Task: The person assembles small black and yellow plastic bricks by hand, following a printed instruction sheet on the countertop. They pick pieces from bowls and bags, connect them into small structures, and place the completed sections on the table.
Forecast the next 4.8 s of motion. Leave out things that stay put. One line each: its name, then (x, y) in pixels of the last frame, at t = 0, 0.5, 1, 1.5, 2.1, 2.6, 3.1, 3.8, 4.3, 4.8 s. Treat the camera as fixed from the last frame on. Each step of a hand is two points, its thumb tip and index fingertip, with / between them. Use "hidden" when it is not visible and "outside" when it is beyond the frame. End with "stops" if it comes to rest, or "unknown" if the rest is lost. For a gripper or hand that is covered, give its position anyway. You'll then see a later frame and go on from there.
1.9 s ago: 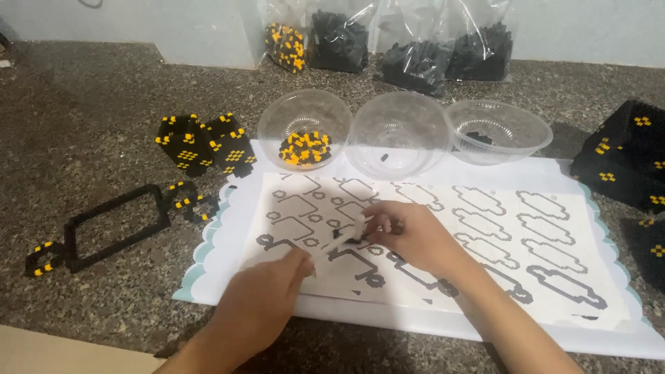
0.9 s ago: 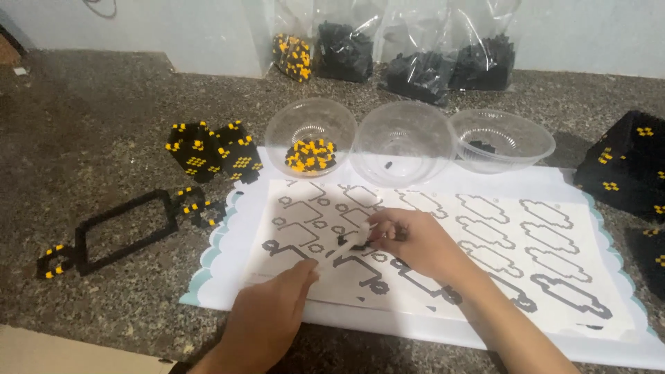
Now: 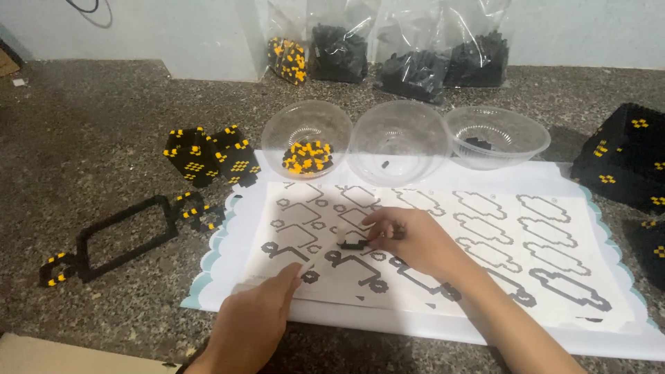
small white plastic hammer: (310, 264) (327, 252) (308, 257) (334, 256) (298, 257) (268, 248) (230, 237) stops
small black brick assembly: (356, 245) (356, 245) (357, 245) (353, 243) (355, 244) (363, 206) (378, 183) (374, 184) (352, 167) (374, 190)
left hand: (294, 284)/(298, 267) (311, 282)/(311, 264) (283, 283)/(286, 268) (312, 279)/(316, 259) (272, 282)/(286, 267) (299, 213)/(307, 216) (361, 190)/(366, 169) (361, 184)/(366, 175) (341, 169)/(343, 156) (355, 191)/(357, 175)
right hand: (372, 243)/(362, 225) (372, 243)/(364, 227) (371, 243)/(362, 227) (371, 245)/(363, 233) (374, 240)/(361, 227) (387, 209)/(378, 193) (398, 187)/(405, 173) (400, 188)/(401, 177) (396, 193)/(390, 183) (379, 201)/(373, 200)

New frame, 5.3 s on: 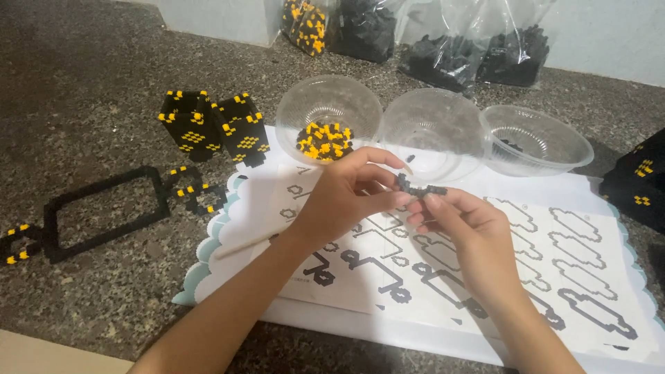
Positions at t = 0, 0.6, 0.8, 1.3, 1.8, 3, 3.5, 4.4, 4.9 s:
small black brick assembly: (420, 190) (423, 194) (429, 191) (418, 199) (418, 199) (424, 204) (424, 211) (428, 204) (430, 203)
left hand: (406, 199)/(403, 170) (406, 202)/(407, 169) (386, 180)/(392, 152) (385, 184)/(391, 169) (389, 186)/(395, 174) (395, 196)/(405, 182) (366, 180)/(372, 167) (309, 127)/(334, 132) (324, 133)/(350, 129)
right hand: (427, 199)/(410, 206) (423, 203)/(410, 209) (429, 199)/(415, 208) (418, 207)/(407, 218) (418, 208)/(406, 219) (413, 214)/(404, 219) (409, 216)/(402, 214) (415, 209)/(402, 209) (418, 206)/(406, 207)

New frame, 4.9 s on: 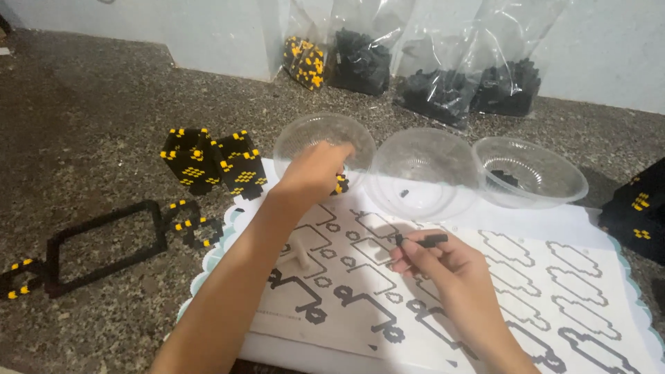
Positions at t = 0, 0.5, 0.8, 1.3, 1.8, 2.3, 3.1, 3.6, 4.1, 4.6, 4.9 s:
small black brick assembly: (420, 241) (423, 240) (427, 238) (414, 242) (410, 248) stops
tiny yellow brick: hidden hidden (366, 182) (380, 215) (386, 240) hidden hidden hidden hidden (389, 239) (388, 240)
left hand: (318, 168)/(344, 162) (339, 153)/(356, 153) (357, 188)/(365, 180) (370, 224)/(378, 211) (381, 239)/(387, 232) (387, 242)/(388, 230) (387, 242)/(388, 234) (390, 241)/(389, 233) (387, 239)/(389, 235) (390, 239)/(389, 234) (393, 238)/(392, 233)
right hand: (408, 244)/(397, 244) (411, 243)/(398, 245) (411, 244)/(401, 238) (401, 249)/(394, 252) (395, 257)/(389, 251) (396, 257)/(391, 249) (395, 257)/(389, 251) (397, 256)/(390, 250) (393, 258)/(389, 249) stops

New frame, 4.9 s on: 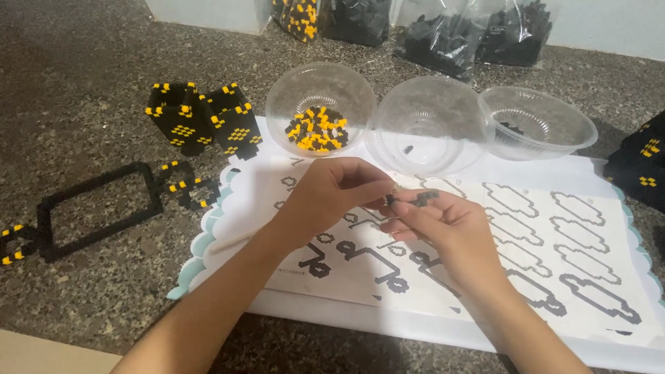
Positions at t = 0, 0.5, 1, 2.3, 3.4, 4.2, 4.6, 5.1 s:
small white plastic hammer: (253, 236) (253, 236) (253, 236) (253, 236) hidden (338, 190) (351, 197) (346, 181)
small black brick assembly: (412, 201) (412, 199) (412, 201) (403, 206) (378, 228) (383, 220) (386, 218) (389, 219)
tiny yellow brick: (393, 191) (393, 192) hidden hidden (359, 219) (366, 208) (369, 207) (372, 207)
left hand: (399, 187)/(396, 184) (393, 187)/(393, 183) (394, 190)/(393, 184) (386, 201)/(387, 184) (293, 242)/(290, 214) (341, 185)/(352, 178) (347, 190)/(359, 182) (340, 173)/(336, 186)
right hand: (396, 209)/(391, 202) (397, 208)/(392, 201) (400, 209)/(394, 204) (392, 217)/(397, 195) (384, 235)/(379, 221) (390, 227)/(384, 216) (395, 226)/(386, 213) (399, 229)/(389, 215)

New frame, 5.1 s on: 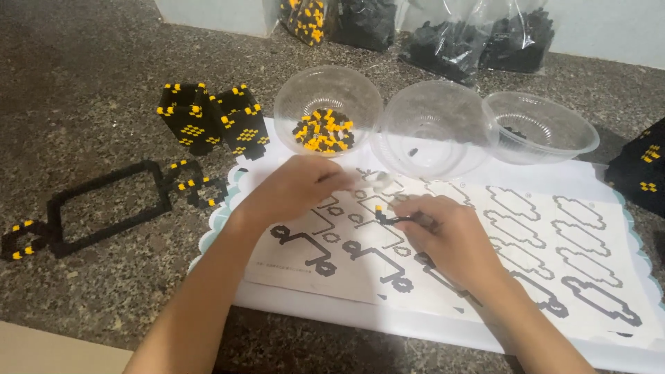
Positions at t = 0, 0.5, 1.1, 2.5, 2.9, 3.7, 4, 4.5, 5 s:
small white plastic hammer: (353, 182) (353, 184) (364, 192) (366, 180) (353, 185) (351, 185) (360, 190) (357, 199) (329, 200)
left hand: (347, 174)/(342, 187) (337, 180)/(340, 188) (345, 193)/(345, 194) (343, 183)/(343, 206) (336, 189)/(330, 216) (341, 194)/(329, 221) (339, 192)/(330, 220) (336, 199)/(329, 223) (311, 190)/(302, 201)

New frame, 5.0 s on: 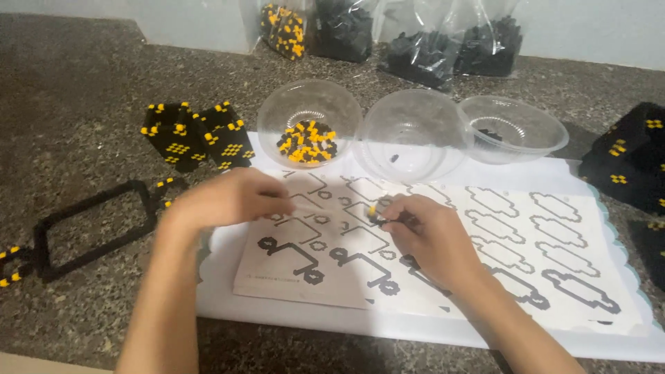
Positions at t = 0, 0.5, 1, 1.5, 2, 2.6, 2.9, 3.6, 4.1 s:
small white plastic hammer: (308, 210) (291, 212) (273, 215) stops
small black brick assembly: (387, 219) (373, 206) (378, 217) (366, 216) (339, 177) (359, 209) (379, 215) (381, 222) (382, 225)
tiny yellow brick: (372, 210) (369, 194) (366, 198) (359, 195) (326, 157) (374, 187) (387, 191) (388, 198) (388, 200)
tiny black brick: (394, 158) (394, 158) (394, 158) (394, 158) (399, 168) (407, 183) (391, 196) hidden hidden
left hand: (295, 201)/(287, 212) (364, 200)/(353, 192) (366, 206)/(364, 213) (357, 202)/(355, 218) (326, 165)/(330, 177) (368, 191)/(373, 172) (379, 199)/(379, 185) (383, 206)/(382, 192) (382, 207)/(378, 189)
right hand: (389, 230)/(381, 222) (388, 219)/(385, 205) (421, 174)/(418, 167) (400, 149)/(400, 146) (395, 149)/(396, 144) (418, 193)/(406, 179) (396, 209)/(391, 190) (397, 208)/(391, 191) (394, 211)/(384, 197)

